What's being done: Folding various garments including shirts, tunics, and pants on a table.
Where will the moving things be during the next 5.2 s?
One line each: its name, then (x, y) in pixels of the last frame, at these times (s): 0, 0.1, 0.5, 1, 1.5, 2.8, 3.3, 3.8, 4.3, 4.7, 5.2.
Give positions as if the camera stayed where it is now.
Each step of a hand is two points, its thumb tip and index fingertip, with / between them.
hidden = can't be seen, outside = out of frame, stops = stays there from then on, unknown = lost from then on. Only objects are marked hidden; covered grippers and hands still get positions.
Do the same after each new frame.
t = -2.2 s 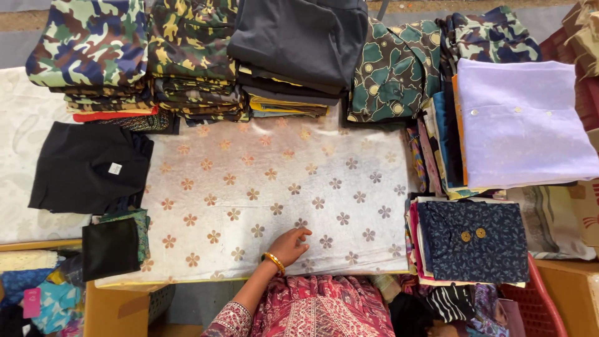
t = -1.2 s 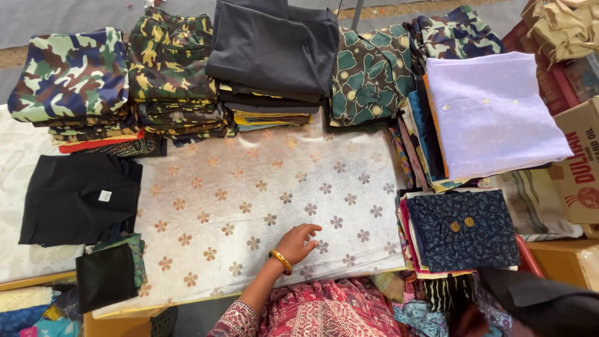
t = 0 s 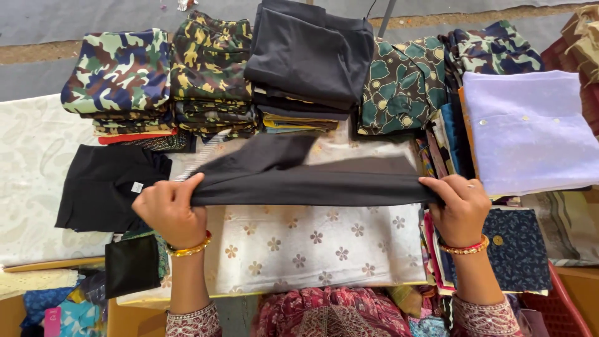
black drawstring pants: (304, 183) (292, 181) (295, 196) (292, 190) (288, 190) (293, 182) (295, 195) (296, 185) (301, 203) stops
left hand: (196, 193)/(206, 178) (193, 195)/(198, 185) (248, 254)/(245, 234) (252, 219)/(239, 213) (241, 218)/(234, 207) (209, 206)/(207, 194) (223, 216)/(213, 208) (216, 195)/(213, 192) (229, 233)/(226, 231) (228, 233)/(219, 218) (271, 219)/(262, 199)
right hand: (425, 197)/(419, 183) (425, 196)/(417, 182) (375, 243)/(367, 224) (311, 186)/(306, 174) (327, 139)/(331, 130) (385, 165)/(379, 160) (375, 210)/(378, 207) (382, 178)/(387, 179) (384, 207)/(392, 203) (377, 203)/(388, 192) (329, 213)/(335, 190)

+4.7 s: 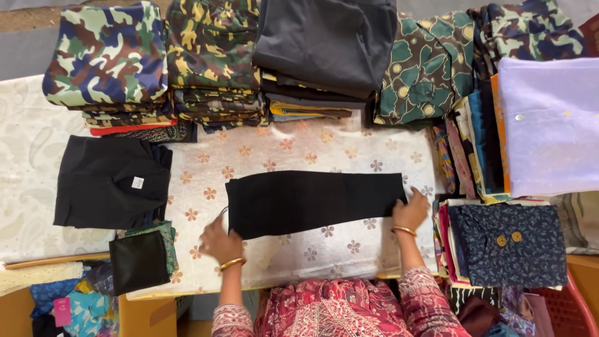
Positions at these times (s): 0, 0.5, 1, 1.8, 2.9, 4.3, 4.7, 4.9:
left hand: (237, 230)/(227, 215) (283, 216)/(272, 195) (305, 212)/(307, 189) (222, 248)/(225, 227) (242, 241)/(229, 234) (237, 228)/(237, 225) (278, 264)/(269, 251) (278, 258)/(276, 255)
right hand: (395, 199)/(407, 187) (343, 208)/(350, 185) (311, 216)/(310, 197) (346, 213)/(347, 195) (278, 248)/(259, 233) (275, 239)/(269, 217) (268, 246)/(263, 245) (273, 245)/(267, 243)

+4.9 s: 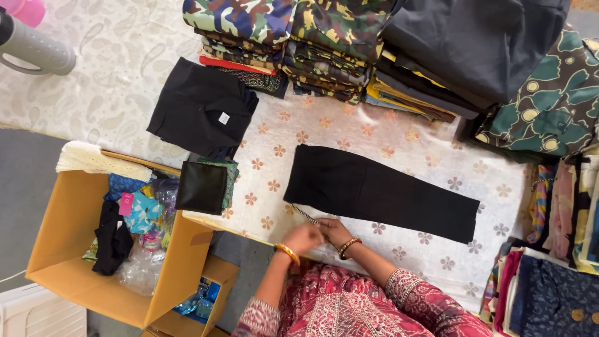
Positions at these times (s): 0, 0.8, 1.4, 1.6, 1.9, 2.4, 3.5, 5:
left hand: (321, 241)/(319, 236) (300, 191)/(300, 189) (298, 203)/(297, 194) (271, 192)/(273, 191) (268, 199)/(267, 195) (263, 188)/(261, 186) (265, 190)/(265, 187) (297, 177)/(304, 172)
right hand: (318, 226)/(312, 221) (331, 220)/(328, 212) (306, 196)/(300, 193) (303, 185)/(293, 178) (311, 163)/(302, 145) (328, 191)/(316, 183) (306, 195)/(305, 190) (324, 191)/(320, 189)

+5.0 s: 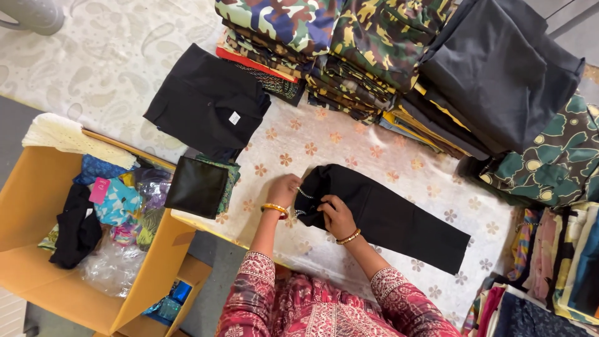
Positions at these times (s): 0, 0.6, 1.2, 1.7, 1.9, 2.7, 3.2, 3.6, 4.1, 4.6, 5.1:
black drawstring pants: (376, 213) (376, 213) (377, 213) (366, 214) (362, 212) (351, 209) (345, 206) (345, 206) (345, 206) (355, 211) (359, 218)
left hand: (294, 189)/(301, 185) (308, 199)/(314, 195) (298, 204)/(287, 182) (336, 217)/(339, 197) (333, 219)/(335, 196) (345, 242)/(359, 222) (349, 238)/(353, 220) (355, 224)/(348, 221) (362, 233)/(370, 215) (378, 242)/(383, 222) (325, 211)/(336, 209)
right hand: (324, 210)/(321, 209) (322, 209)/(316, 205) (318, 224)/(319, 199) (432, 249)/(464, 247) (433, 255)/(464, 256) (388, 232)/(401, 226) (377, 232)/(392, 220) (363, 231)/(380, 211) (379, 230)/(394, 216) (407, 237)/(413, 233) (345, 242)/(352, 225)

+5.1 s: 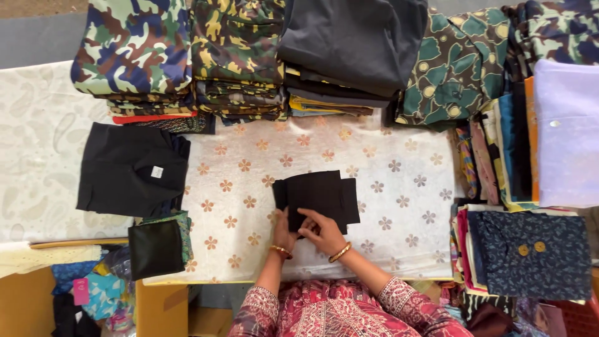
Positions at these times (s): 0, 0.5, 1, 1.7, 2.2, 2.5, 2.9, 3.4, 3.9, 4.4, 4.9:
black drawstring pants: (315, 201) (311, 205) (304, 203) (306, 202) (327, 191) (330, 191) (332, 190) (336, 182) (345, 192) (382, 210) (451, 233)
left hand: (284, 209)/(297, 203) (291, 221)/(288, 214) (290, 216)/(286, 202) (285, 193)/(284, 169) (299, 204)/(297, 193) (303, 205)/(296, 189) (310, 201)/(305, 196) (340, 202)/(336, 189) (338, 225)/(336, 206) (339, 214)/(349, 206) (326, 209)/(339, 205)
right hand: (305, 228)/(304, 210) (355, 194)/(356, 190) (325, 214)/(316, 203) (323, 214)/(336, 188) (340, 190)/(337, 169) (335, 200)/(332, 179) (333, 211)/(330, 187) (338, 214)/(334, 181) (357, 208)/(355, 190) (385, 231)/(389, 216) (451, 256)/(456, 238)

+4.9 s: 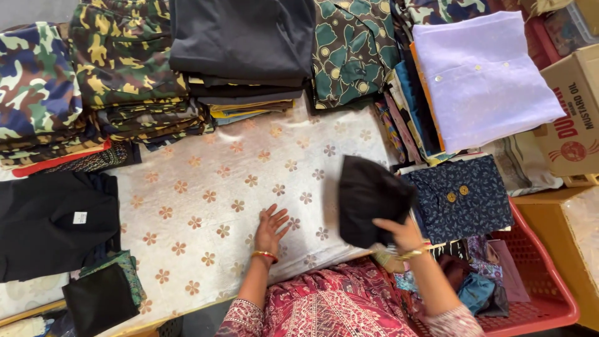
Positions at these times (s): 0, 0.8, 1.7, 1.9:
black drawstring pants: (373, 201) (460, 191) (453, 195) (453, 197)
right hand: (377, 222)/(379, 204) (465, 220)/(474, 193) (426, 216)/(448, 185) (441, 212)/(448, 186)

